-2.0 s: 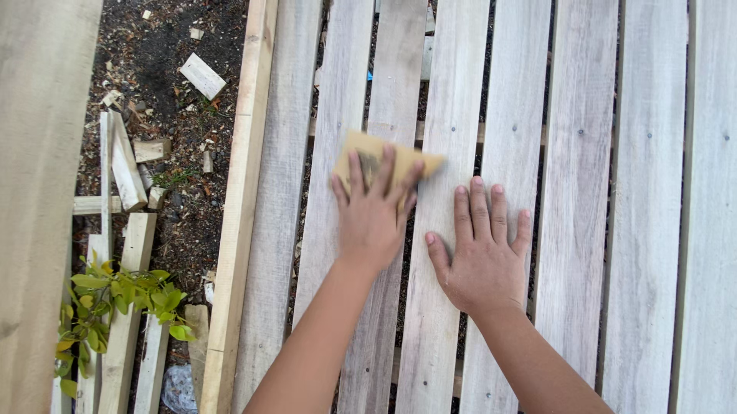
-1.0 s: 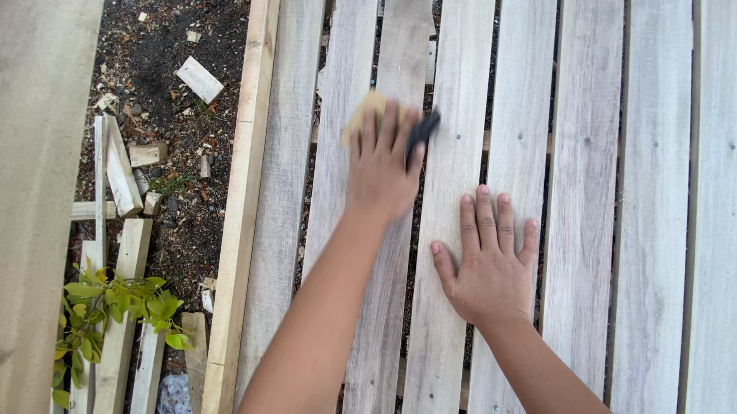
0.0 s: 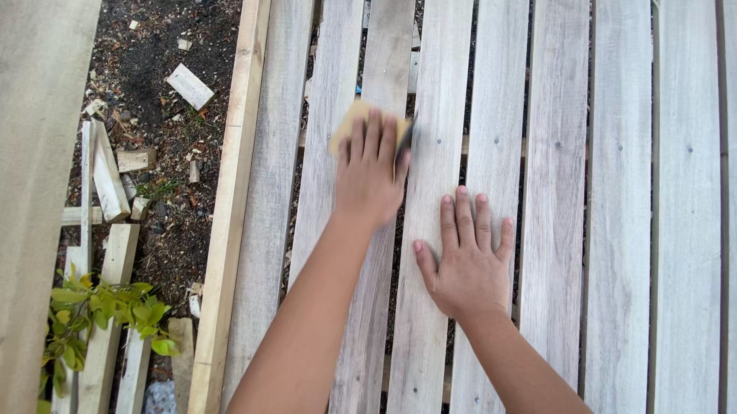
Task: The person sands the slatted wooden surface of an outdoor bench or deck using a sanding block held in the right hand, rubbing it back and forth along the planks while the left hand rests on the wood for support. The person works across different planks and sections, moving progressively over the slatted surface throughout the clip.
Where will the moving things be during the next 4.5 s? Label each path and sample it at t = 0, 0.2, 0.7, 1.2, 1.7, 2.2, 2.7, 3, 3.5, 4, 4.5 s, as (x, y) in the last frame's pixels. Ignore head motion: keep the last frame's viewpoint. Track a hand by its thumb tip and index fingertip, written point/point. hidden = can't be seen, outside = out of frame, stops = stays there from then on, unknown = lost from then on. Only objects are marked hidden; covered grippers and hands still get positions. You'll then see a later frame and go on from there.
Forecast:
tan sandpaper sheet: (372, 139) (358, 232) (375, 138) (376, 133) (366, 243) (372, 153) (374, 103) (364, 212) (381, 112) (360, 167) (372, 207)
left hand: (409, 151)/(389, 114) (395, 254)/(376, 208) (414, 149)/(409, 110) (415, 143)/(409, 104) (402, 265)/(391, 222) (404, 174)/(401, 135) (405, 118)/(388, 77) (390, 243)/(382, 197) (403, 138)/(405, 123) (395, 200)/(383, 155) (401, 238)/(389, 195)

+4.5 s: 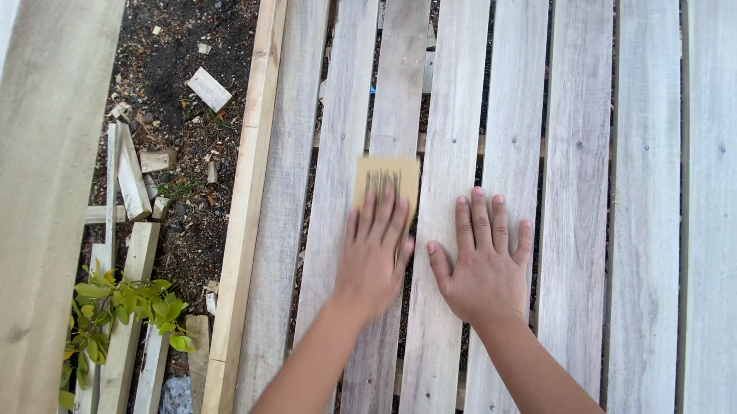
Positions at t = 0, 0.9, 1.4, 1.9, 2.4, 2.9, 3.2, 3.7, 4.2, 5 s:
tan sandpaper sheet: (383, 205) (386, 251) (395, 144) (399, 94) (385, 246) (395, 182) (392, 217) (393, 226) (401, 119) (400, 163)
left hand: (413, 236)/(402, 193) (415, 282)/(402, 234) (427, 171)/(411, 130) (431, 114)/(412, 76) (419, 272)/(404, 226) (427, 213)/(411, 170) (425, 240)/(413, 195) (426, 258)/(412, 209) (432, 153)/(412, 110) (436, 192)/(414, 150)
right hand: (434, 245)/(466, 198) (434, 246)/(467, 197) (432, 247)/(463, 198) (432, 247)/(463, 199) (439, 244)/(465, 200) (460, 213)/(491, 173) (460, 221)/(484, 181) (462, 228)/(488, 188) (462, 228)/(487, 187) (462, 234)/(483, 196)

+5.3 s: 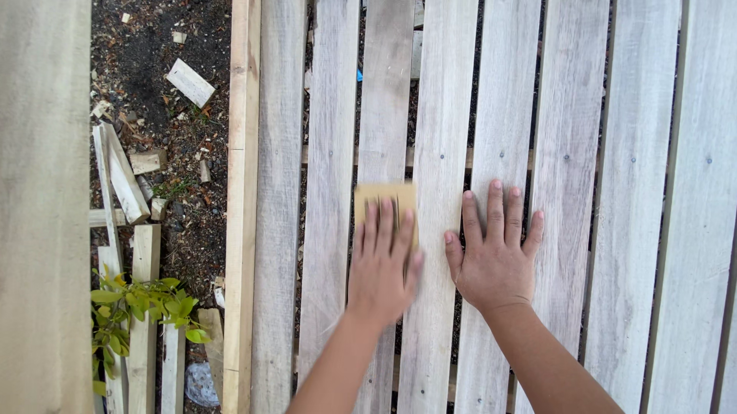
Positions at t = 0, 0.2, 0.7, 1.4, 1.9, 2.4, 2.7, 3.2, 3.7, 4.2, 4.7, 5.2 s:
tan sandpaper sheet: (385, 229) (384, 121) (376, 226) (379, 248) (378, 219) (380, 133) (383, 250) (390, 121) (383, 237) (384, 248) (385, 119) (376, 266)
left hand: (419, 249)/(404, 204) (416, 151)/(396, 110) (405, 249)/(392, 206) (412, 274)/(394, 230) (409, 250)/(393, 205) (414, 149)/(392, 108) (412, 283)/(400, 237) (429, 136)/(404, 93) (412, 259)/(398, 215) (415, 280)/(400, 229) (419, 136)/(395, 94) (410, 289)/(393, 242)
right hand: (450, 234)/(471, 194) (451, 232)/(471, 192) (444, 229)/(465, 187) (446, 209)/(468, 166) (446, 200)/(468, 153) (447, 203)/(467, 161) (438, 215)/(467, 171) (439, 213)/(468, 168) (439, 212)/(470, 165) (437, 211)/(469, 164) stops

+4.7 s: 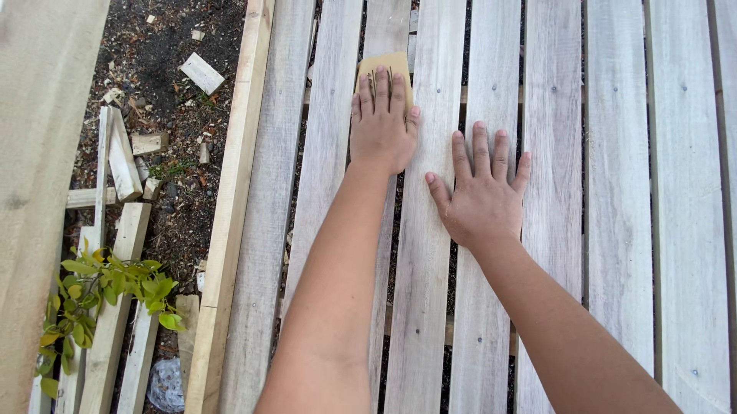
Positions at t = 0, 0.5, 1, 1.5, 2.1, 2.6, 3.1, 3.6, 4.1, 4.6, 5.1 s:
tan sandpaper sheet: (385, 94) (372, 228) (378, 171) (383, 99) (385, 135) (374, 219) (381, 122) (384, 92) (374, 241) (380, 124) (381, 126)
left hand: (416, 110)/(395, 72) (405, 252)/(389, 204) (409, 197)/(396, 153) (417, 118)/(401, 80) (416, 159)/(405, 116) (401, 253)/(397, 208) (411, 146)/(405, 105) (412, 111)/(407, 74) (402, 272)/(397, 226) (414, 146)/(399, 104) (412, 148)/(401, 109)

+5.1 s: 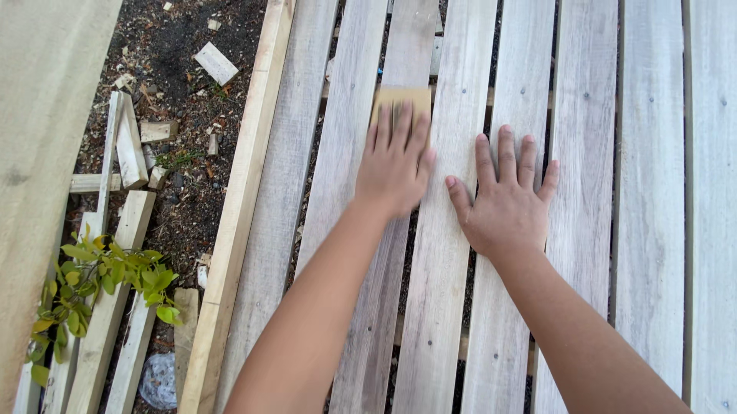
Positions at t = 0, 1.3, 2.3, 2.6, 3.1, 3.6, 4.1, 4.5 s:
tan sandpaper sheet: (400, 128) (379, 258) (392, 179) (406, 82) (391, 192) (390, 182) (405, 75) (384, 209)
left hand: (430, 152)/(421, 112) (411, 295)/(402, 243) (425, 208)/(416, 161) (443, 103)/(425, 65) (422, 220)/(414, 174) (421, 217)/(412, 170) (437, 93)/(423, 60) (414, 246)/(405, 197)

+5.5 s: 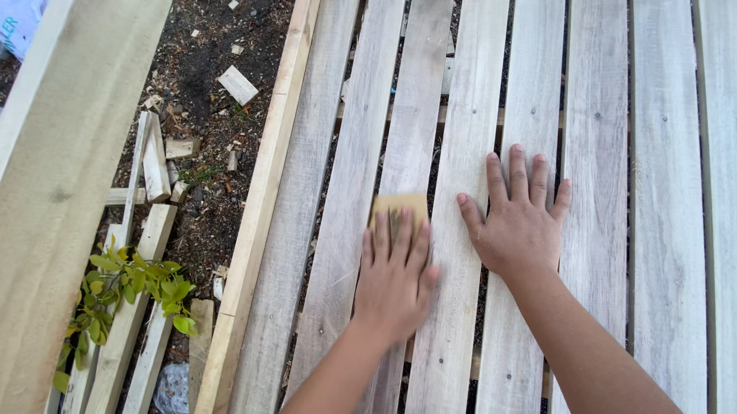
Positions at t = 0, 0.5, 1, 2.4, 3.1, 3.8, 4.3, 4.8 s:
tan sandpaper sheet: (397, 236) (430, 249) (451, 176) (458, 158) (464, 170) (450, 220) (441, 305) (451, 231)
left hand: (435, 265)/(419, 217) (469, 285)/(453, 234) (501, 195)/(478, 154) (495, 181)/(476, 138) (503, 190)/(486, 147) (487, 243)/(472, 197) (474, 344)/(464, 289) (488, 258)/(474, 208)
right hand: (461, 198)/(494, 156) (488, 195)/(512, 156) (527, 237)/(555, 199) (519, 232)/(545, 192) stops

